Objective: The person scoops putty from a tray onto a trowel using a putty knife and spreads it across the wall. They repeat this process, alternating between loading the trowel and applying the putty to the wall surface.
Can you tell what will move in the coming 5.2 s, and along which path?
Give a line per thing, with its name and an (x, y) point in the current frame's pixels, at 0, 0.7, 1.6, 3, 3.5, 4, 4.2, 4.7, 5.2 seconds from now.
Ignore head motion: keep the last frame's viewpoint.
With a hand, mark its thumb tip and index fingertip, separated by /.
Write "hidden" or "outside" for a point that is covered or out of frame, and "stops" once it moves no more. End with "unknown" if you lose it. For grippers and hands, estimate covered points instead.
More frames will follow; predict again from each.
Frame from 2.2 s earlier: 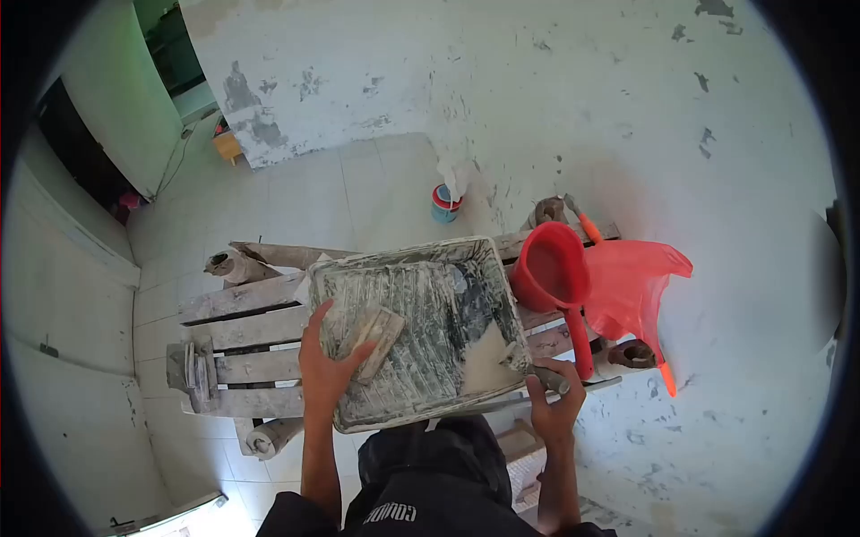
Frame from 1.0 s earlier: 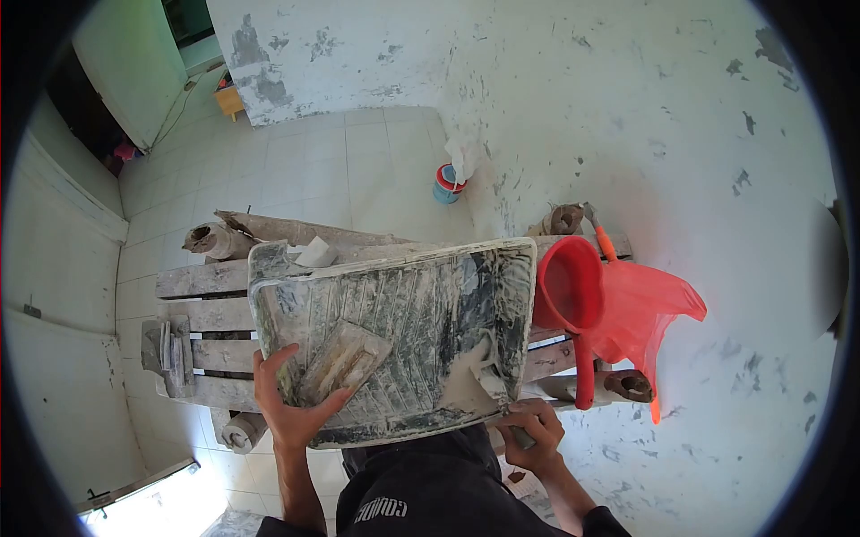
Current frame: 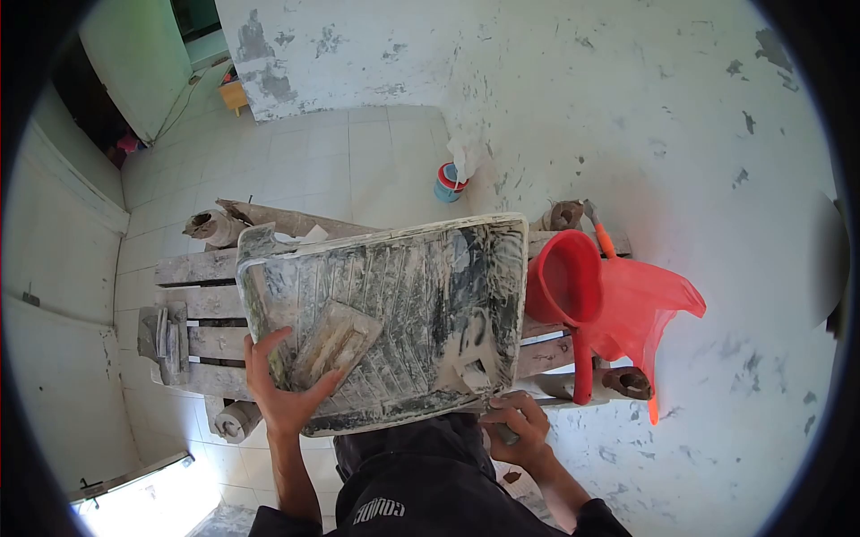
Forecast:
putty knife with gray handle: (488, 395) (469, 389) (479, 392) (497, 382) (514, 378) (499, 406) (504, 417) (503, 408) (523, 434)
right hand: (487, 419)/(488, 415) (471, 422)/(464, 415) (500, 418)/(499, 419) (511, 397)/(526, 404) (525, 402)/(532, 403) (530, 423)/(521, 423) (537, 434)/(524, 436) (511, 439)/(513, 433) (526, 467)/(524, 458)

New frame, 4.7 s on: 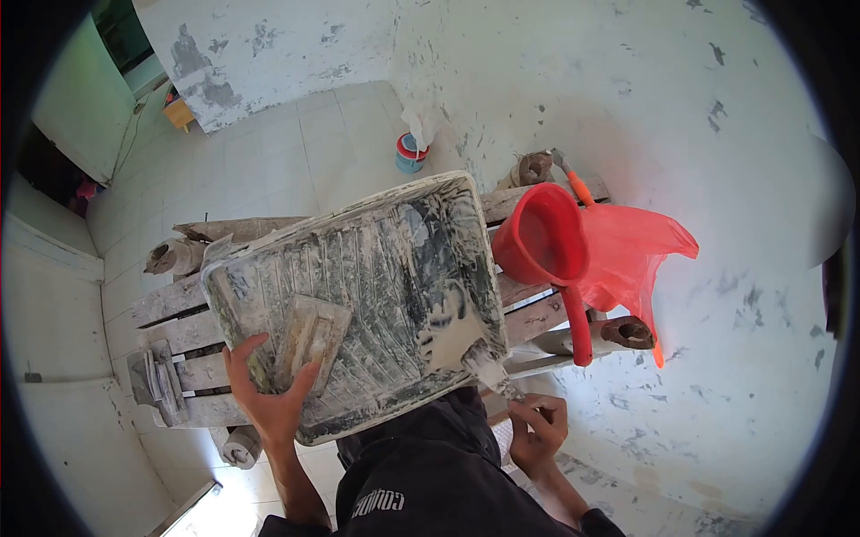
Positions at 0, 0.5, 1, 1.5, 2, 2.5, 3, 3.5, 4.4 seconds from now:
putty-stained paint tray: (364, 307) (363, 309) (363, 305) (373, 297) (372, 292) (375, 294) (377, 291) (378, 293) (359, 302)
putty knife with gray handle: (499, 380) (526, 402) (433, 393) (437, 367) (431, 361) (435, 351) (439, 341) (447, 342) (454, 259)
right hand: (514, 411)/(514, 405) (536, 435)/(532, 427) (431, 431)/(423, 425) (414, 416)/(400, 395) (401, 416)/(390, 398) (402, 399)/(393, 381) (400, 387)/(391, 355) (424, 348)/(422, 315) (407, 253)/(446, 256)

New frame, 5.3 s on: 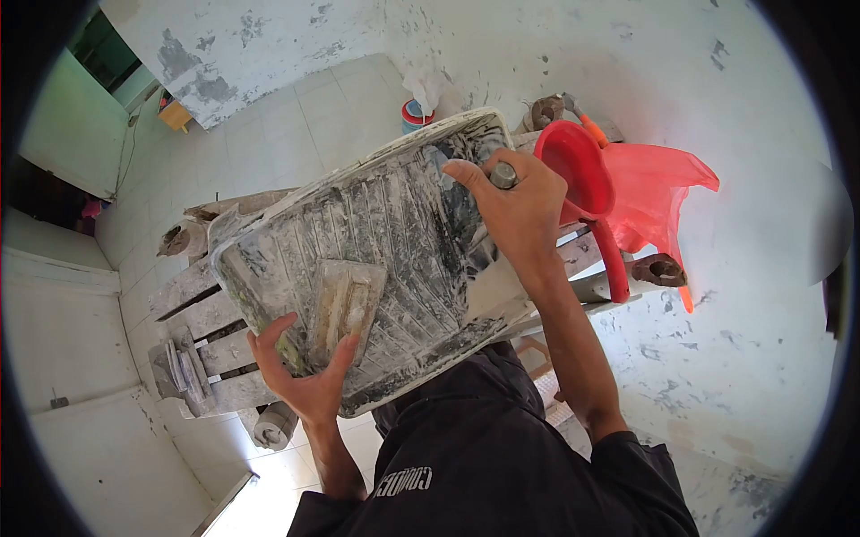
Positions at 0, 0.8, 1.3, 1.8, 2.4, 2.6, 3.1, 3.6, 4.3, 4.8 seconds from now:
putty knife with gray handle: (494, 192) (520, 224) (508, 225) (478, 252) (485, 319) (463, 329) (506, 307) (494, 322) (472, 338) (522, 303)
right hand: (454, 173)/(493, 190) (498, 187)/(526, 207) (474, 195)/(507, 206) (439, 248)/(469, 246) (441, 321)/(464, 315) (438, 374)/(453, 371) (483, 359)/(494, 352) (489, 363)/(497, 356) (445, 383)/(449, 375) (521, 307)/(526, 302)

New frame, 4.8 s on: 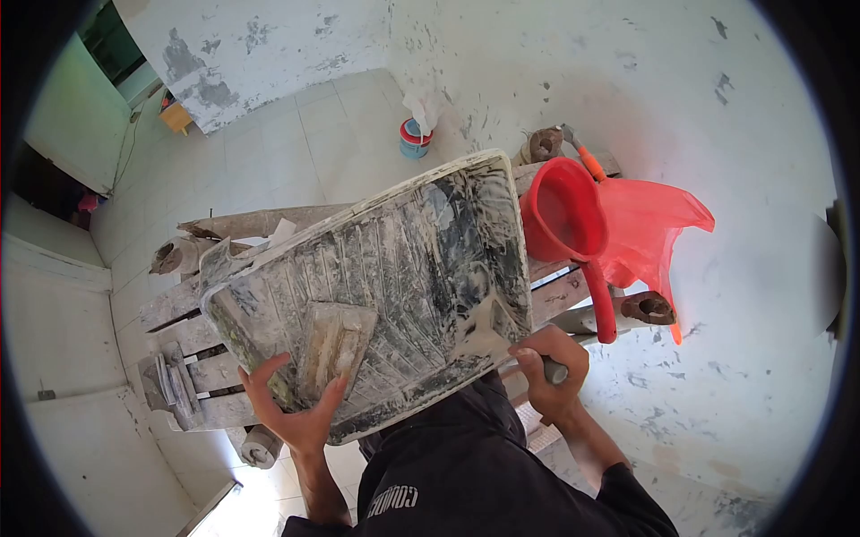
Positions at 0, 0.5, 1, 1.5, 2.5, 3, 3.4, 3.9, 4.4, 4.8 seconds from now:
rectangular plastering trowel: (336, 350) (336, 350) (337, 350) (337, 349) (335, 341) (336, 339) (336, 339) (332, 338) stops
putty knife with gray handle: (511, 350) (503, 344) (512, 352) (516, 362) (551, 352) (541, 372) (542, 369) (526, 349) (531, 324) (481, 278)
left hand: (336, 380)/(282, 360) (333, 382)/(283, 359) (334, 382)/(284, 360) (333, 382)/(285, 359) (328, 365)/(287, 340) (330, 366)/(285, 342) (330, 367)/(285, 344) (332, 358)/(297, 340) (333, 364)/(288, 343) (330, 347)/(284, 326)
right hand: (510, 354)/(515, 350) (493, 393)/(496, 390) (515, 380)/(515, 380) (522, 375)/(521, 372) (560, 377)/(568, 368) (550, 407)/(555, 406) (545, 404)/(557, 398) (532, 364)/(539, 351) (548, 329)/(550, 307) (503, 290)/(478, 273)

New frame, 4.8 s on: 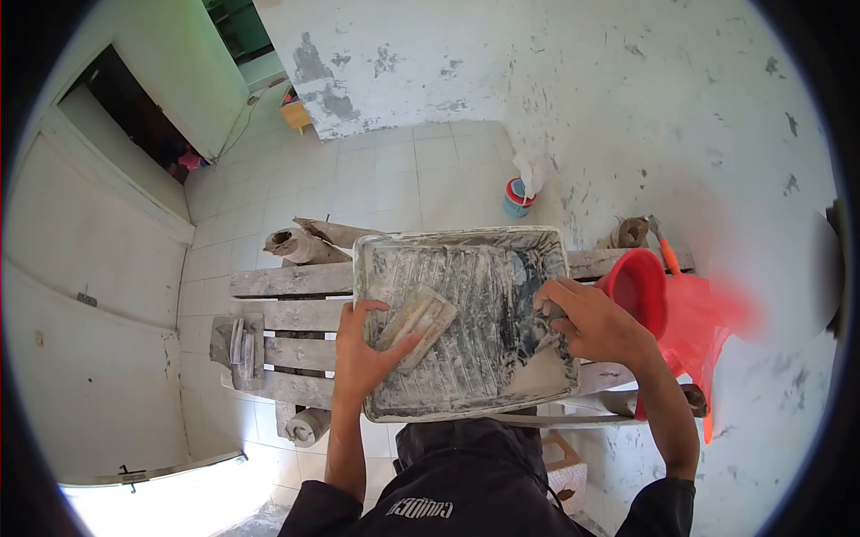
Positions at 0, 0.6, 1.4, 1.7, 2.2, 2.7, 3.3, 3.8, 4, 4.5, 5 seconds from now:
putty-stained paint tray: (465, 324) (448, 321) (471, 323) stops
rectangular plastering trowel: (418, 326) (396, 335) (428, 325) (430, 328) (440, 341) (492, 338) (556, 348) (568, 352) (567, 351) (530, 349) (526, 366)
putty knife with gray handle: (548, 313) (538, 322) (531, 290) (529, 299) (544, 339) (589, 337) (633, 328) (629, 353) (615, 370) (637, 388) (580, 377)
left hand: (415, 337)/(385, 309) (409, 338)/(380, 315) (432, 337)/(421, 312) (427, 335)/(417, 317) (427, 333)/(420, 320) (473, 332)/(467, 318) (546, 351)/(560, 339) (547, 348)/(571, 347) (545, 353)/(567, 347) (491, 355)/(528, 345) (483, 365)/(521, 354)
right hand: (562, 327)/(547, 307) (559, 315)/(541, 296) (539, 300)/(530, 288) (538, 311)/(539, 300) (551, 336)/(555, 321) (602, 306)/(612, 295) (666, 314)/(662, 317) (665, 365)/(660, 352) (636, 383)/(649, 371) (643, 411)/(655, 405) (621, 389)/(589, 390)

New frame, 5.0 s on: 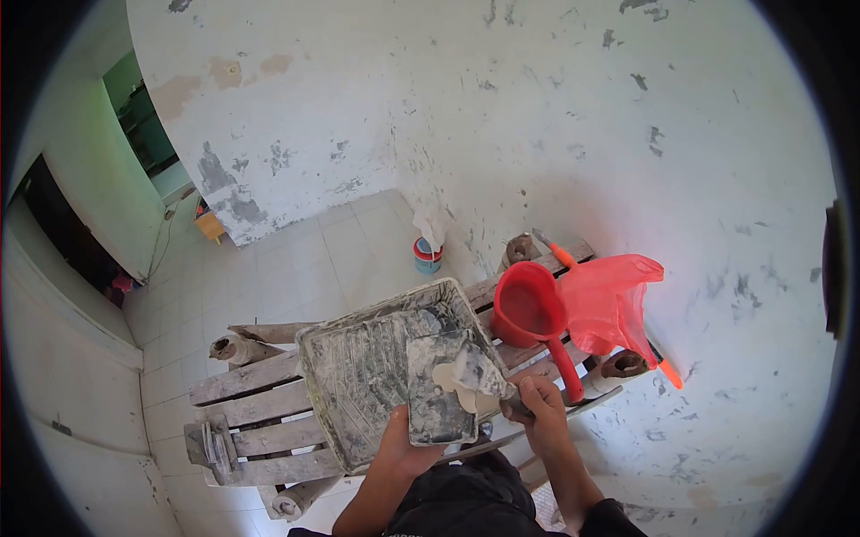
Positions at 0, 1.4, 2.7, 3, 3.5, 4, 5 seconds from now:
rectangular plastering trowel: (442, 388) (372, 391) outside hidden hidden hidden hidden
putty knife with gray handle: (490, 381) (520, 411) hidden hidden hidden hidden hidden
left hand: (404, 396)/(437, 382) (341, 409)/(368, 385) outside unknown
right hand: (529, 377)/(505, 389) (508, 417)/(521, 400) outside unknown

